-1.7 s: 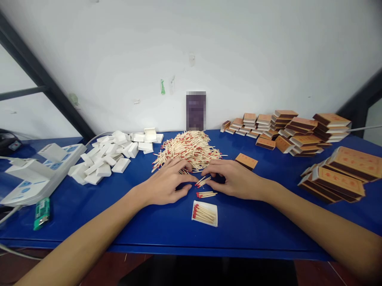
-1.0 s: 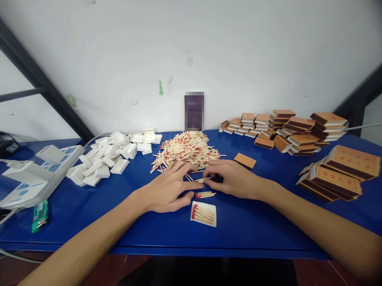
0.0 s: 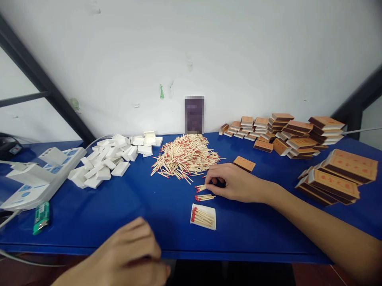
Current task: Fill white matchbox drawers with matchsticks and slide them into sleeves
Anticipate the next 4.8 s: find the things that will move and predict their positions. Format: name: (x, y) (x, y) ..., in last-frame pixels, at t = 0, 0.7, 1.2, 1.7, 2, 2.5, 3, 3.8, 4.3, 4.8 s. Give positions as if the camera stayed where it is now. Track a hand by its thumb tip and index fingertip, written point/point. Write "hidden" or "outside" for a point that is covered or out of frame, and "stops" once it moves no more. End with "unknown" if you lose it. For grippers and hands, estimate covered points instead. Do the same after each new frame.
left hand: (160, 249)/(172, 254) (191, 180)/(193, 180) (193, 186)/(193, 186) (195, 186)/(194, 186) (195, 186)/(194, 186) (195, 187)/(195, 186) (186, 173)/(189, 173) (186, 178)/(188, 179) (197, 187)/(194, 184) (199, 191)/(195, 188)

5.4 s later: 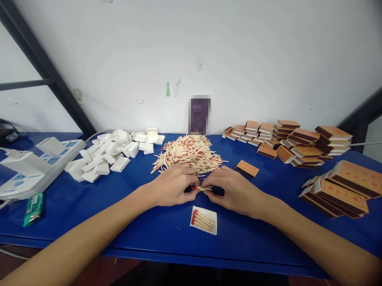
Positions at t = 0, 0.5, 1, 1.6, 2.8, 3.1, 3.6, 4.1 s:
bunch of red-tipped matchsticks: (204, 188) (204, 188) (203, 189) (203, 190) (205, 216) stops
left hand: (197, 190)/(195, 190) (198, 190)/(196, 189) (198, 191)/(195, 189) (198, 191)/(195, 190) (196, 230)/(198, 214) (199, 231)/(198, 213) (200, 230)/(200, 209) (193, 206)/(197, 204)
right hand: (206, 190)/(203, 193) (206, 190)/(203, 192) (208, 193)/(204, 192) (205, 193)/(202, 192) (208, 219)/(207, 222) (212, 221)/(209, 223) (222, 220)/(218, 221) (219, 216)/(215, 216)

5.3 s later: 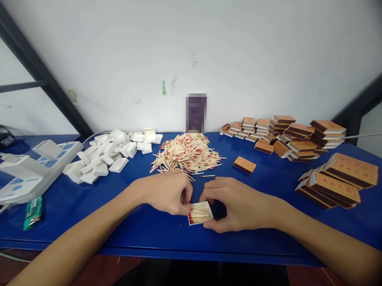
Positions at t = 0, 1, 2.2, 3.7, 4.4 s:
small bunch of red-tipped matchsticks: hidden hidden (201, 177) (202, 183) (205, 184)
left hand: (188, 210)/(184, 210) (188, 194)/(182, 201) (187, 181)/(189, 180) (192, 184)/(201, 180) (187, 180)/(188, 182)
right hand: (207, 226)/(206, 211) (203, 232)/(207, 216) (206, 177)/(208, 181) (208, 179)/(205, 181) (211, 175)/(202, 176)

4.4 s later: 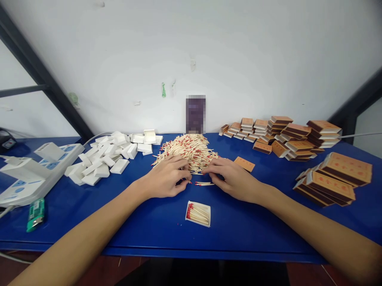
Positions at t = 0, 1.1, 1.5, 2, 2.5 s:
left hand: (187, 181)/(189, 182) (198, 176)/(207, 174) (202, 186)/(204, 188) (196, 180)/(198, 180) (181, 179)/(181, 176)
right hand: (211, 174)/(202, 176) (217, 165)/(209, 167) (212, 162)/(207, 162) (205, 176)/(194, 174) (206, 187)/(206, 183)

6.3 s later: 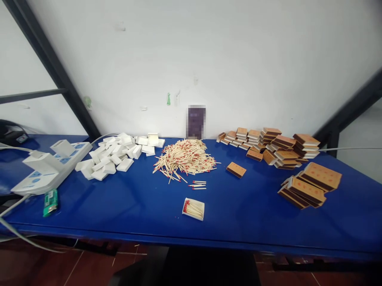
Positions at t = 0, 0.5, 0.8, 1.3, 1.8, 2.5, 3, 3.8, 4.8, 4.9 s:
few red-tipped matchsticks: hidden hidden hidden hidden hidden (176, 177) (189, 178) (201, 179) (198, 179) (197, 179)

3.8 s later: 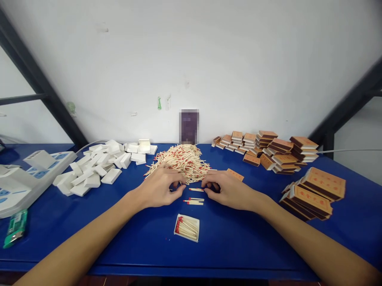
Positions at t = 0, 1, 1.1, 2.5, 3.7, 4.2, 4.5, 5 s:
left hand: (185, 185)/(186, 187) (184, 189)/(182, 191) (184, 189)/(181, 190) (192, 186)/(195, 180) (165, 190)/(167, 189) (168, 186)/(168, 189) (180, 176)/(179, 178) (178, 189)/(182, 188)
right hand: (208, 190)/(205, 192) (201, 190)/(202, 194) (201, 190)/(202, 194) (194, 181)/(194, 184) (195, 192)/(195, 197) (195, 186)/(196, 193) (194, 187)/(191, 186) (198, 184)/(198, 189)

